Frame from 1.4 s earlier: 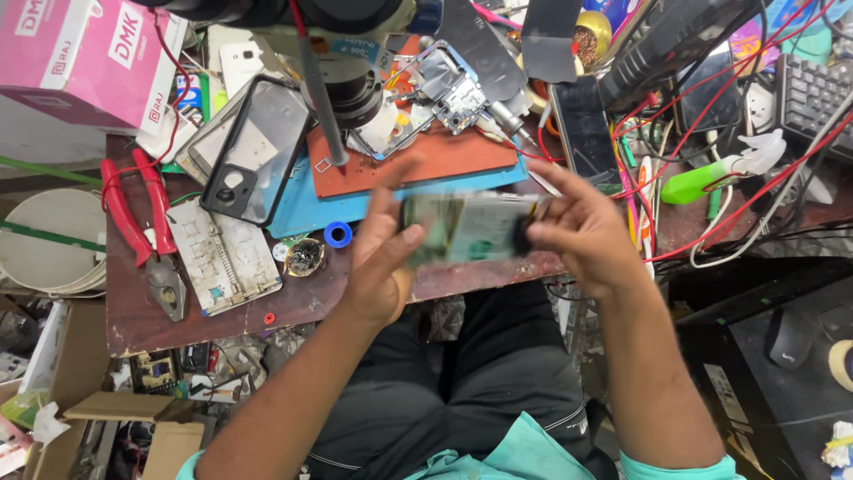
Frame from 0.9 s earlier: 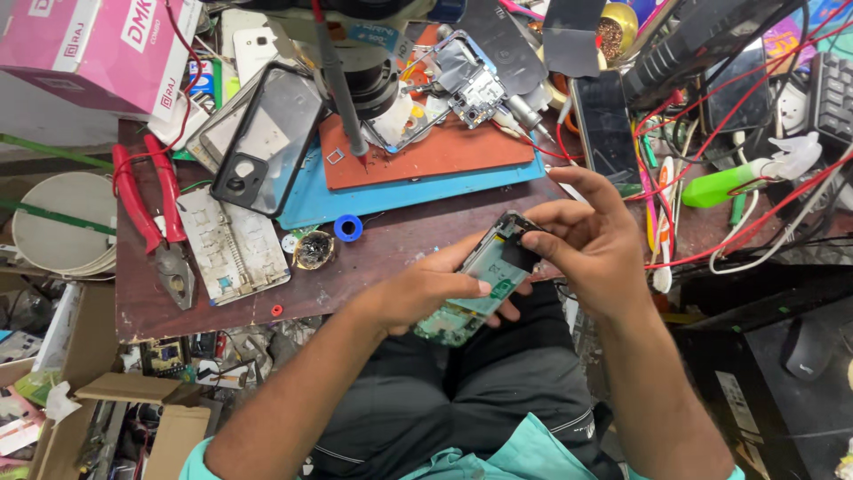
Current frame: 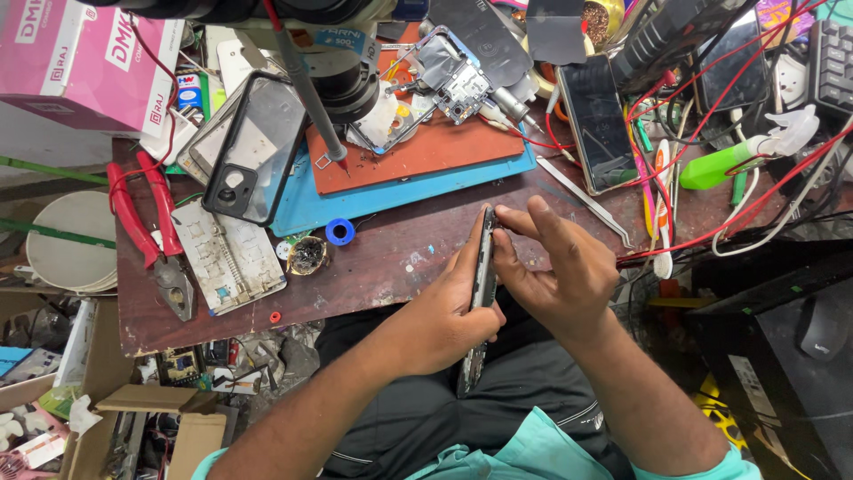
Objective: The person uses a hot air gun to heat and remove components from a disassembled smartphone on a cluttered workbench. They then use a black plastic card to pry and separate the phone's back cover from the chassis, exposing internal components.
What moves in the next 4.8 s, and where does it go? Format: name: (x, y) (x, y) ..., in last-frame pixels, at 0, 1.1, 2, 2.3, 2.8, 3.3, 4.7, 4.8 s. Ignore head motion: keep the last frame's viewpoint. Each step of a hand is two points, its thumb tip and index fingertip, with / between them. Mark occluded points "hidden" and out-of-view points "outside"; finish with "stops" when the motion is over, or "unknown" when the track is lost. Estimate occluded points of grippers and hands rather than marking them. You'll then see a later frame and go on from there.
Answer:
opened Vivo smartphone with exposed battery: (480, 296) (479, 304) (480, 299) (479, 300) (488, 301) (484, 312) (506, 272) (506, 271)
small black phone speaker cover: hidden hidden hidden hidden (510, 232) (503, 251) hidden hidden
left hand: (492, 317)/(481, 206) (484, 327)/(489, 214) (483, 331)/(485, 207) (481, 325)/(483, 205) (481, 330)/(505, 226) (426, 253)/(521, 263) (489, 284)/(505, 221) (490, 286)/(504, 222)
right hand: (497, 231)/(539, 189) (499, 233)/(553, 196) (497, 240)/(552, 242) (496, 239)/(570, 240) (558, 213)/(651, 173) (557, 271)/(626, 237) (509, 275)/(568, 260) (511, 272)/(571, 263)

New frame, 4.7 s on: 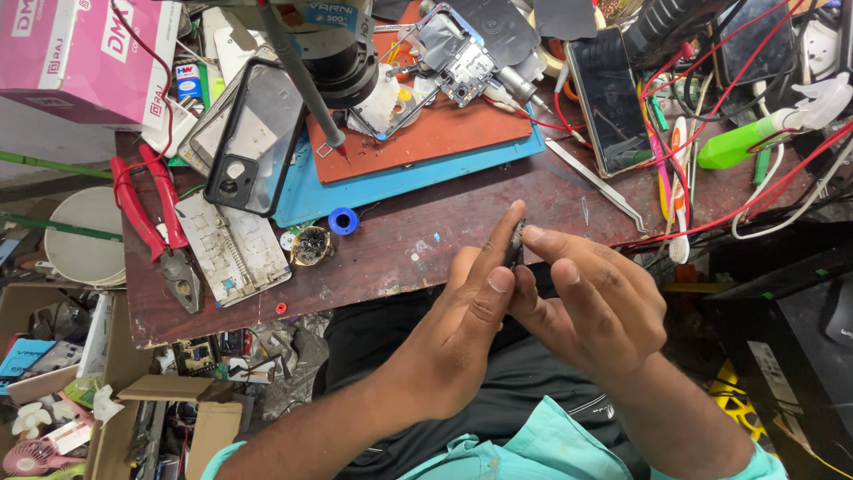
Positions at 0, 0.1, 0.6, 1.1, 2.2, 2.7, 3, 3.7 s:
opened Vivo smartphone with exposed battery: (513, 259) (513, 258) (513, 258) (504, 253) (494, 306) (496, 303) (496, 305) (411, 253)
left hand: (496, 272)/(513, 207) (496, 274)/(511, 208) (498, 271)/(510, 209) (497, 270)/(502, 207) (434, 237)/(540, 280) (452, 250)/(533, 213) (448, 238)/(528, 209) (339, 280)/(373, 163)
right hand: (517, 262)/(576, 246) (519, 259)/(578, 248) (515, 259)/(549, 237) (496, 264)/(523, 253) (513, 192)/(518, 174) (632, 263)/(639, 174) (587, 255)/(581, 158) (490, 325)/(551, 245)

